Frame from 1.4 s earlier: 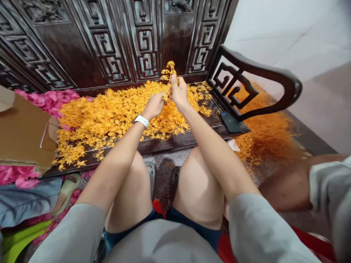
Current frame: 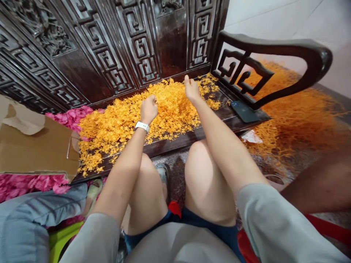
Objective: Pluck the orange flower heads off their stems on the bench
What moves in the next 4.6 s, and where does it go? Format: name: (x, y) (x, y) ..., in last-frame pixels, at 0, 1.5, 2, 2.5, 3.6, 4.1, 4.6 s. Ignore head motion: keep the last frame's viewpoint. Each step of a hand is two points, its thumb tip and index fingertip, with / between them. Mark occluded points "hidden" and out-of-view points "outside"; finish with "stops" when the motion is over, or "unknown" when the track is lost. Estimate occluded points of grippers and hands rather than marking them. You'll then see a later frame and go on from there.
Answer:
orange flower sprig: (163, 95) (161, 101) (148, 93) (153, 91) (167, 86) (151, 92) (152, 89)
left hand: (152, 103)/(157, 106) (152, 108)/(156, 110) (146, 100)/(150, 102) (155, 94)/(156, 100) (165, 90)/(166, 97) (150, 90)/(156, 87) (149, 90)/(148, 81)
right hand: (182, 74)/(180, 84) (190, 65)/(188, 82) (201, 70)/(196, 83) (147, 86)/(155, 95) unknown

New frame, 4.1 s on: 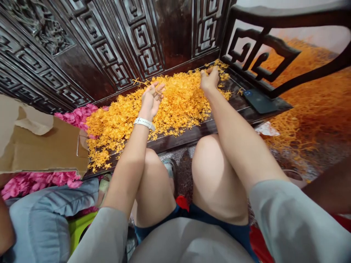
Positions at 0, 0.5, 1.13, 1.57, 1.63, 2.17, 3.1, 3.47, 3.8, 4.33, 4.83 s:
orange flower sprig: (154, 86) (155, 83) (140, 85) (126, 90) (129, 89) (146, 84) (146, 82) (148, 91) (154, 87) (143, 97) (152, 92)
left hand: (153, 84)/(158, 80) (152, 84)/(151, 74) (144, 81)/(146, 77) (127, 86)/(126, 82) (130, 86)/(129, 83) (154, 82)/(149, 82) (151, 76)/(144, 87) (151, 76)/(149, 81) (150, 86)/(147, 82) (138, 94)/(137, 95) (150, 85)/(146, 88)

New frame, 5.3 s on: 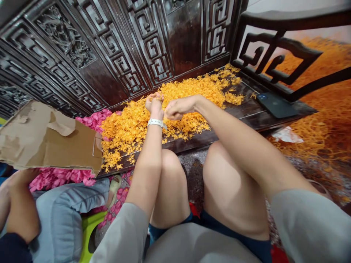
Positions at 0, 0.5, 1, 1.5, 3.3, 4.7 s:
orange flower sprig: (160, 102) (155, 94) (186, 92) (177, 81) (168, 81) (185, 66)
right hand: (159, 124)/(174, 119) (184, 87)/(192, 79) (173, 74)/(174, 92) (180, 79)/(184, 82) (200, 77)/(199, 80) (208, 71)/(200, 80)

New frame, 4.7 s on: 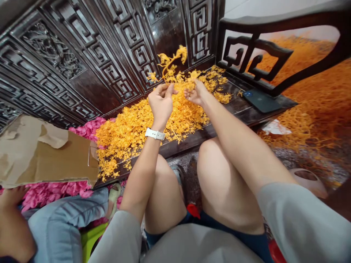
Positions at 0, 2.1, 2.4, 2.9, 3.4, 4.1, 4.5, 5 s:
orange flower sprig: (169, 72) (156, 85) (166, 89) (178, 91) (170, 97) (169, 108) (157, 108) (167, 107)
left hand: (174, 81)/(175, 86) (167, 92)/(167, 100) (173, 98)/(172, 106) (179, 101)/(181, 106) (170, 100)/(170, 108) (169, 109)/(168, 115) (155, 109)/(157, 113) (165, 111)/(167, 114)
right hand: (193, 74)/(187, 83) (185, 67)/(181, 80) (168, 68)/(166, 86) (191, 60)/(184, 81) (205, 68)/(197, 84) (170, 78)/(176, 89) unknown

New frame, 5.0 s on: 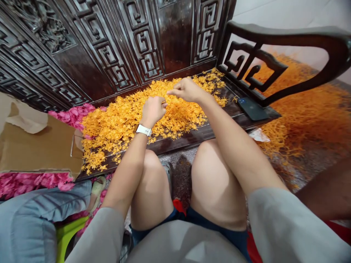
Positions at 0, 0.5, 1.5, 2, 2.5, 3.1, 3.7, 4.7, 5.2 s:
orange flower sprig: (167, 101) (145, 75) hidden hidden hidden hidden hidden hidden hidden
orange flower sprig: hidden hidden hidden hidden hidden hidden (186, 78) (167, 80) (170, 83)
left hand: (164, 105)/(166, 109) (148, 75)/(159, 79) (131, 96)/(143, 103) (142, 115)/(137, 109) (143, 107)/(148, 102) (154, 95)/(152, 87) (135, 116)/(136, 111) (163, 81)/(164, 82) (165, 85)/(164, 89)
right hand: (164, 92)/(177, 92) (197, 79)/(202, 80) (257, 27)/(226, 51) (177, 88)/(178, 91) (152, 145)/(153, 140) (153, 99)/(161, 104) (190, 63)/(182, 76) (161, 85)/(158, 84) (174, 70)/(171, 79)

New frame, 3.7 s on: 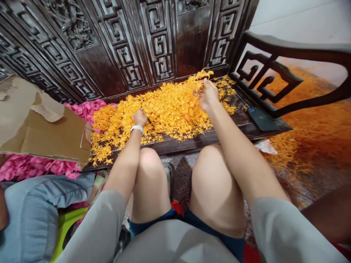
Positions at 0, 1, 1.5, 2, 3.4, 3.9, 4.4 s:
orange flower sprig: (197, 83) (179, 83) (182, 87) (186, 92) (170, 84) (176, 88) (174, 90)
left hand: (144, 115)/(145, 111) (175, 84)/(176, 85) (177, 88)/(175, 92) (187, 96)/(184, 96) (169, 93)/(169, 91) (176, 97)/(182, 93) (173, 91)/(176, 89)
right hand: (203, 70)/(194, 81) (174, 88)/(170, 87) (188, 75)/(183, 83) (196, 79)/(187, 88) (233, 75)/(226, 91) (208, 76)/(201, 82) (176, 94)/(182, 97)

